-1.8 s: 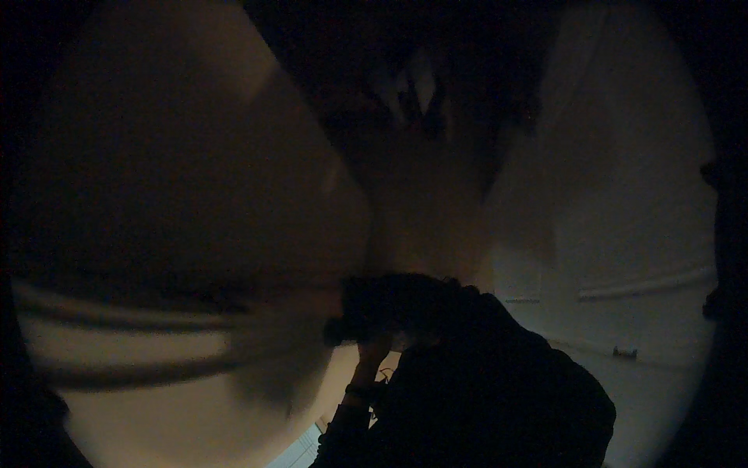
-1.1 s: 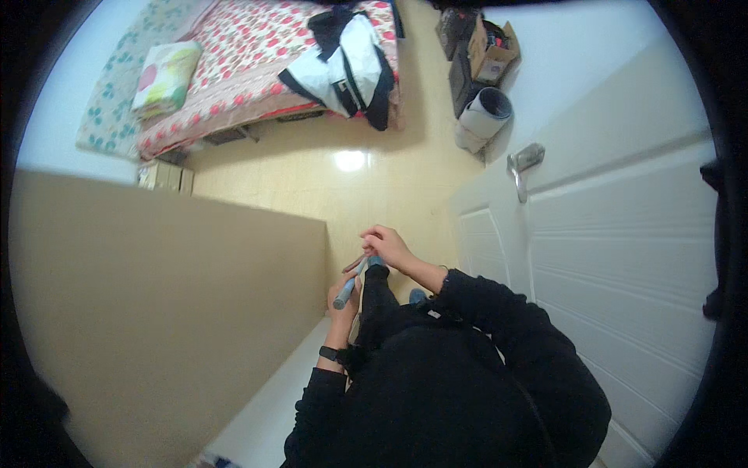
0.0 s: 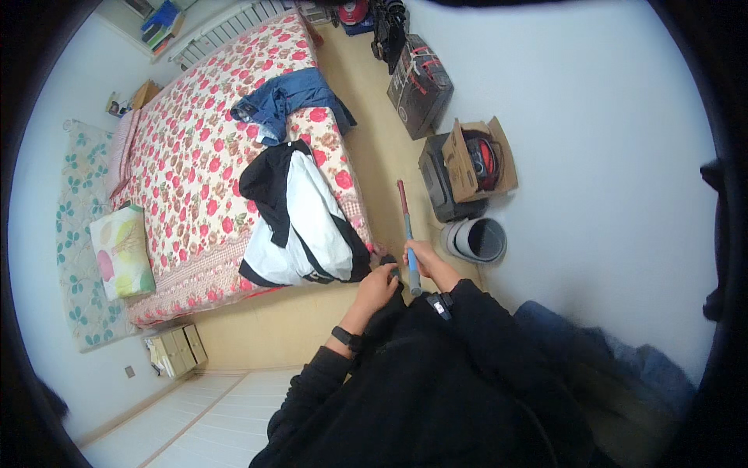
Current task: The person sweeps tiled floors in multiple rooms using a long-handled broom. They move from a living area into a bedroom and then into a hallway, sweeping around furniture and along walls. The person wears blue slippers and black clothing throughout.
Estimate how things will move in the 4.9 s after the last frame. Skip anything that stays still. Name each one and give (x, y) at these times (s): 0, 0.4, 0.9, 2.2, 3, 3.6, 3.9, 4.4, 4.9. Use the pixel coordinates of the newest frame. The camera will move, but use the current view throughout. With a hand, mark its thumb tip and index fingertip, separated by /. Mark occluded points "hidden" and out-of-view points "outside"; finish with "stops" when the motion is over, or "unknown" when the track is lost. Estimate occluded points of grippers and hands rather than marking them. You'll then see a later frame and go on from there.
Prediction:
broom with blue handle and red head: (408, 230) (387, 133) (363, 61) outside (251, 1) (210, 31) (192, 54) (177, 79) (204, 51)
left hand: (397, 278)/(395, 264) (373, 159)/(373, 153) (341, 64)/(340, 65) outside outside (214, 14)/(214, 17) (199, 30)/(200, 32) (197, 41)/(197, 44) (195, 37)/(196, 39)
right hand: (405, 244)/(406, 247) (394, 137)/(393, 145) (364, 61)/(365, 66) outside outside (225, 18)/(226, 18) (204, 41)/(204, 43) (187, 66)/(185, 69) (212, 30)/(211, 35)

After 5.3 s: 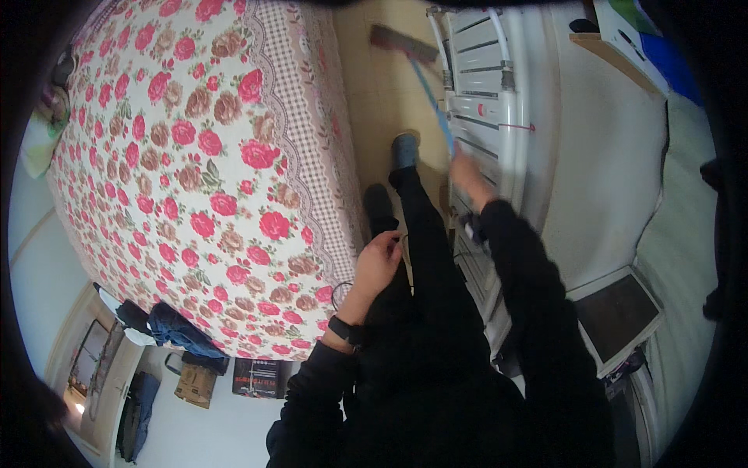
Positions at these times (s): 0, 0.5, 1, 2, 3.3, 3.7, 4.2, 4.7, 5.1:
broom with blue handle and red head: (432, 101) (428, 172) (424, 245) (409, 299) (360, 334) (325, 359) (289, 352) (294, 348) (268, 362)
left hand: (399, 245)/(397, 235) (401, 286)/(399, 277) (407, 333)/(404, 324) (360, 371)/(359, 363) (305, 381)/(305, 376) (291, 393)/(293, 389) (261, 382)/(263, 377) (245, 380)/(248, 377) (232, 389)/(234, 386)
right hand: (456, 158)/(457, 141) (456, 234)/(457, 215) (450, 287)/(449, 269) (426, 336)/(429, 324) (338, 364)/(347, 358) (309, 384)/(316, 379) (270, 372)/(277, 367) (272, 366)/(281, 363) (247, 376)/(256, 374)

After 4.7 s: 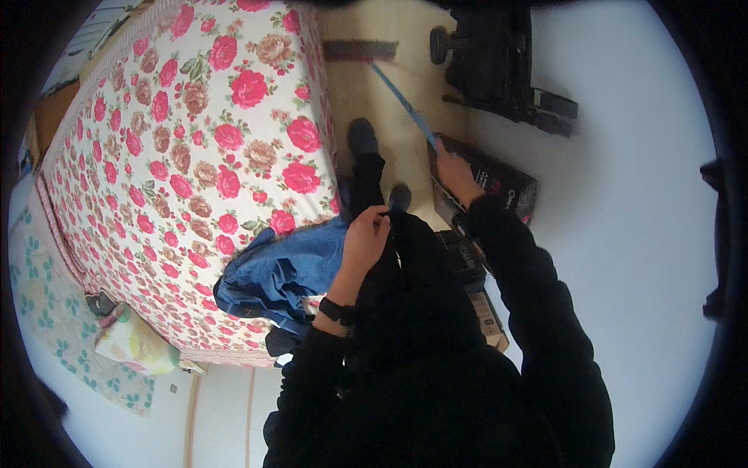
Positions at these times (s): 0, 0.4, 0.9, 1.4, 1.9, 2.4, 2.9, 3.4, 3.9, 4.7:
broom with blue handle and red head: (401, 98) (441, 169) (408, 227) (400, 198) (435, 225) (417, 288) (409, 282) (429, 281) (415, 303) (409, 324)
left hand: (388, 220)/(385, 210) (432, 273)/(431, 263) (393, 290)/(391, 283) (394, 308)/(392, 301) (404, 337)/(403, 331) (400, 342)/(400, 336) (402, 352)/(400, 347) (411, 367)/(410, 362) (391, 374)/(391, 369) (364, 384)/(364, 381)
right hand: (442, 162)/(442, 140) (466, 231)/(470, 211) (437, 276)/(438, 259) (438, 241)/(434, 224) (457, 271)/(460, 256) (432, 327)/(436, 315) (427, 313)/(428, 301) (437, 314)/(440, 303) (425, 331)/(428, 322) (409, 350)/(413, 343)

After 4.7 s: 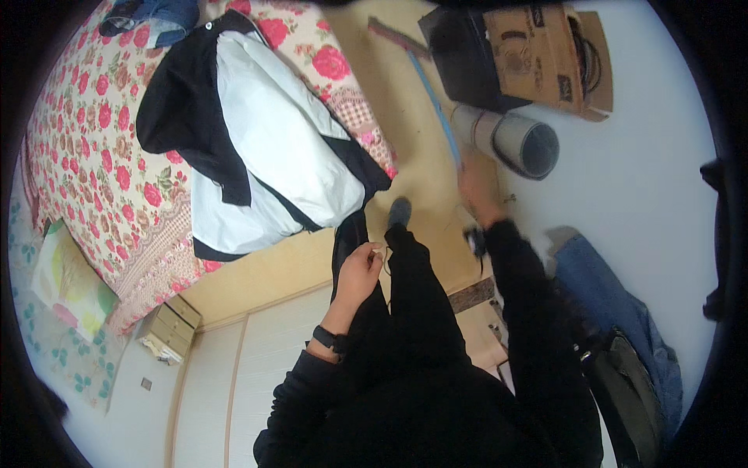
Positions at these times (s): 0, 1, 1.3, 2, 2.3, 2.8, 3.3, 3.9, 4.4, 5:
broom with blue handle and red head: (434, 98) (440, 212) (370, 268) (276, 304) (231, 325) (210, 322) (200, 338) (237, 328) (291, 306) (271, 310)
left hand: (379, 257)/(378, 249) (402, 311)/(399, 304) (373, 321)/(372, 315) (307, 334)/(311, 335) (264, 347)/(266, 342) (222, 333)/(218, 330) (202, 342)/(200, 334) (236, 331)/(227, 325) (281, 317)/(272, 320) (272, 312)/(271, 313)
right hand: (460, 167)/(462, 154) (459, 242)/(460, 241) (413, 302)/(412, 295) (315, 304)/(309, 292) (263, 326)/(258, 316) (226, 312)/(215, 306) (204, 319)/(198, 317) (236, 318)/(231, 312) (293, 273)/(291, 276) (275, 279)/(273, 278)

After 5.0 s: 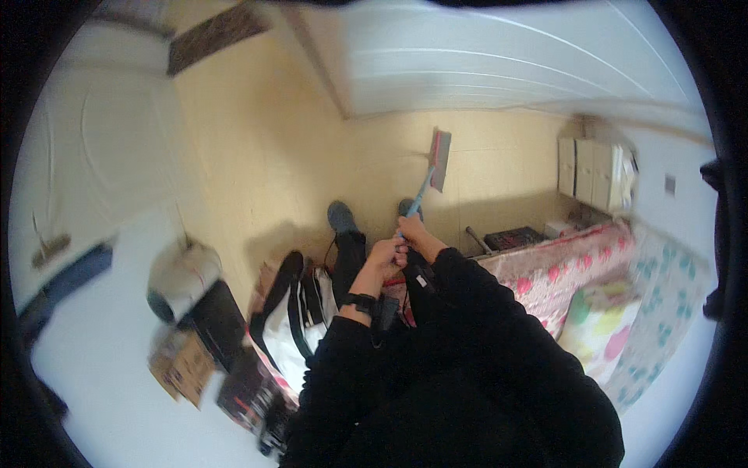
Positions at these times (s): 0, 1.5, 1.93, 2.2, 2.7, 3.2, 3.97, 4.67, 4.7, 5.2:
broom with blue handle and red head: (418, 199) (252, 152) (258, 207) (249, 123) (226, 165) (232, 87) (230, 62) (226, 32) (221, 26) (230, 56)
left hand: (397, 241)/(398, 243) (274, 259)/(284, 253) (283, 258)/(292, 253) (275, 233)/(283, 227) (244, 222)/(253, 217) (237, 216)/(245, 212) (198, 194)/(207, 191) (183, 142)/(191, 141) (181, 136)/(189, 136) (166, 99)/(174, 101)
right hand: (392, 225)/(396, 224) (288, 164)/(294, 151) (268, 180)/(273, 176) (268, 77)/(273, 71) (250, 117)/(254, 112) (258, 56)/(268, 51) (260, 45)/(269, 43) (253, 8)/(257, 8) (246, 1)/(250, 2) (241, 70)/(254, 66)

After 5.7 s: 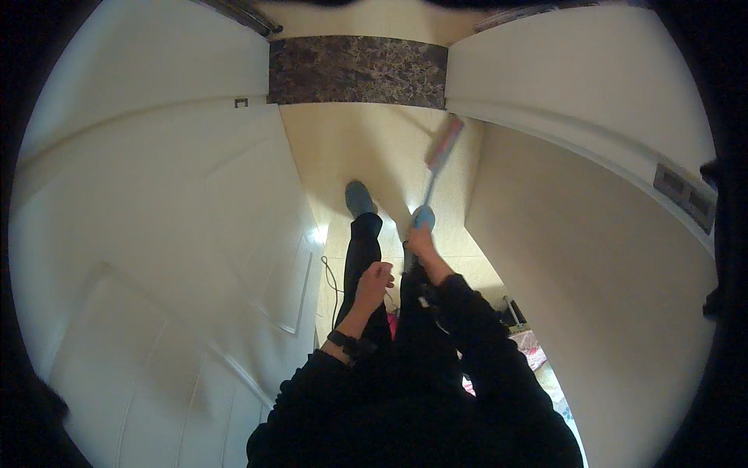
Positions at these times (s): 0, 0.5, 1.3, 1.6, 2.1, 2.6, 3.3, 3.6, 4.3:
broom with blue handle and red head: (430, 191) (425, 134) (376, 118) (397, 65) (377, 1) outside outside outside outside
left hand: (386, 266)/(391, 267) (401, 193)/(405, 208) (359, 186)/(366, 190) (361, 159)/(367, 163) (362, 107)/(368, 112) (340, 112)/(347, 116) (355, 22)/(361, 29) outside outside
right hand: (406, 237)/(411, 232) (405, 174)/(418, 164) (439, 136)/(443, 132) (448, 59)/(451, 61) outside/(458, 0) outside outside outside outside

